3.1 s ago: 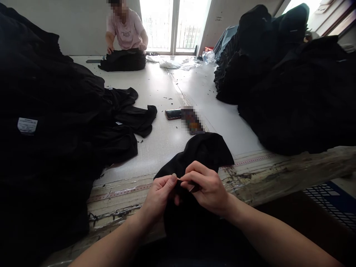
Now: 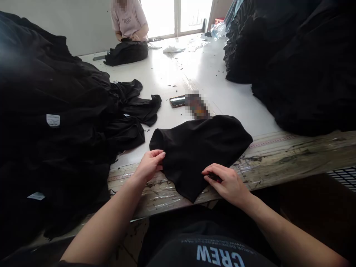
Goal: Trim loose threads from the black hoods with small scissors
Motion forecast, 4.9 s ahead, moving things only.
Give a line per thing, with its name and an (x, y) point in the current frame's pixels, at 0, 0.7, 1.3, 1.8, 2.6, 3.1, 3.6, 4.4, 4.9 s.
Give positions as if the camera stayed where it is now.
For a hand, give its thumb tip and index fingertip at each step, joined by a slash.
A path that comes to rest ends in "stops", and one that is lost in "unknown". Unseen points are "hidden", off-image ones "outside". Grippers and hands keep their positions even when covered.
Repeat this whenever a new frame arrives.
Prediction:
small thread scissors: (214, 177) (204, 182) (200, 188) (202, 190) stops
left hand: (171, 152)/(170, 154) (181, 184)/(178, 191) (191, 185)/(184, 175) (192, 187)/(186, 178) (193, 189)/(190, 185) (190, 187)/(190, 188) (193, 192)/(195, 188) (193, 193)/(195, 190) (195, 194)/(197, 190)
right hand: (207, 176)/(205, 177) (198, 187)/(196, 174) (198, 191)/(198, 186) (196, 192)/(196, 190) (196, 192)/(196, 191) (197, 194)/(198, 191) (196, 194)/(196, 192) (196, 193)/(197, 194) (195, 194)/(196, 188)

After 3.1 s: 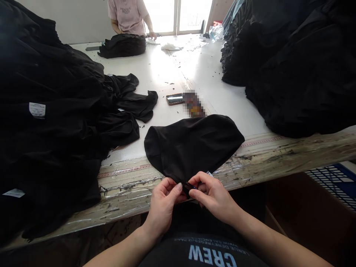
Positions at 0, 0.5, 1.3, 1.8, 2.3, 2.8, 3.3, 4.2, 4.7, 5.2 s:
black fabric hood: (193, 146) (193, 147) (192, 147) (192, 147) (193, 149) (194, 149) (195, 151) stops
small thread scissors: (193, 187) (195, 187) (196, 188) (196, 187) (205, 179) (212, 190) (210, 201) (207, 180) (203, 183) (203, 184)
left hand: (183, 183)/(184, 184) (187, 188)/(188, 184) (186, 189)/(188, 186) (188, 190)/(190, 186) (179, 176)/(182, 182) (187, 177)/(188, 181) (178, 163)/(179, 167) (195, 178)/(191, 173) (197, 183)/(193, 179) (197, 185)/(193, 180)
right hand: (190, 190)/(191, 188) (189, 190)/(190, 188) (189, 189)/(190, 190) (188, 190)/(190, 185) (198, 184)/(198, 172) (201, 191)/(203, 192) (208, 205)/(208, 207) (200, 182)/(198, 180) (199, 184)/(196, 181) (196, 186)/(194, 185)

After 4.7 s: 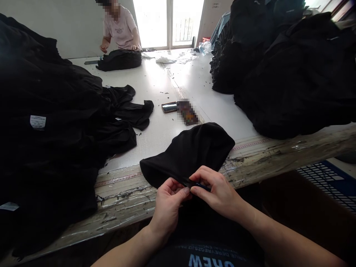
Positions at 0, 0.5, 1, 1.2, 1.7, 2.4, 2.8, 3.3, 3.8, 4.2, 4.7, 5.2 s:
small thread scissors: (198, 185) (198, 186) (201, 184) (195, 184) (192, 185) (194, 183) (191, 182) (192, 181) (185, 181) (183, 181) stops
left hand: (192, 186)/(189, 182) (192, 188)/(189, 184) (186, 185)/(186, 186) (186, 185)/(186, 186) (187, 186)/(188, 186) (182, 182)/(183, 184) (183, 184)/(183, 184) (182, 182)/(183, 182) (183, 183)/(183, 184) (182, 183)/(182, 185) (177, 182)/(178, 183) (179, 184)/(181, 185)
right hand: (194, 187)/(191, 184) (192, 189)/(190, 188) (193, 186)/(192, 186) (192, 187)/(190, 185) (190, 187)/(188, 186) (190, 185)/(188, 187) (188, 185)/(185, 184) (187, 183)/(186, 185) (185, 182)/(184, 184) (183, 184)/(181, 183) stops

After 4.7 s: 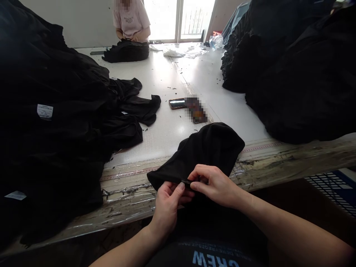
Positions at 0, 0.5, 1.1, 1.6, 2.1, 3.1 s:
left hand: (186, 183)/(186, 183) (188, 185)/(189, 186) (189, 186)/(190, 190) (190, 188)/(191, 188) (166, 183)/(168, 186) (170, 174)/(171, 177)
right hand: (192, 183)/(190, 184) (191, 184)/(189, 185) (188, 186)/(186, 186) (187, 188)/(183, 181) (187, 186)/(183, 179) (184, 202)/(181, 182)

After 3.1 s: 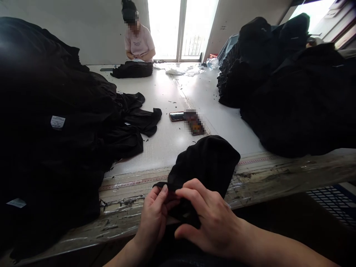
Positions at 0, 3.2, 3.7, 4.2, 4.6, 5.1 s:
black fabric hood: (201, 169) hidden hidden (197, 179) (193, 186) (195, 186)
right hand: (181, 214)/(178, 193) (164, 136)/(165, 140) unknown

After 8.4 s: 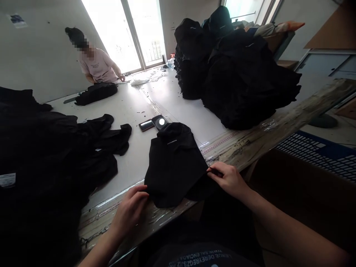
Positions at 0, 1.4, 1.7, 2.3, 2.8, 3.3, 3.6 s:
small thread scissors: (215, 171) (215, 163) (216, 163) (217, 163) (216, 164) (201, 174) (188, 180)
left hand: (145, 198)/(149, 194) (149, 183)/(150, 186) (146, 183)/(149, 180) (142, 183)/(147, 183) (145, 189)/(145, 191) (147, 182)/(148, 181) (153, 174)/(152, 175)
right hand: (209, 171)/(209, 172) (209, 163)/(212, 167) (209, 163)/(212, 166) (209, 163)/(212, 166) (209, 164)/(212, 165) (195, 176)/(195, 168) (183, 184)/(182, 175)

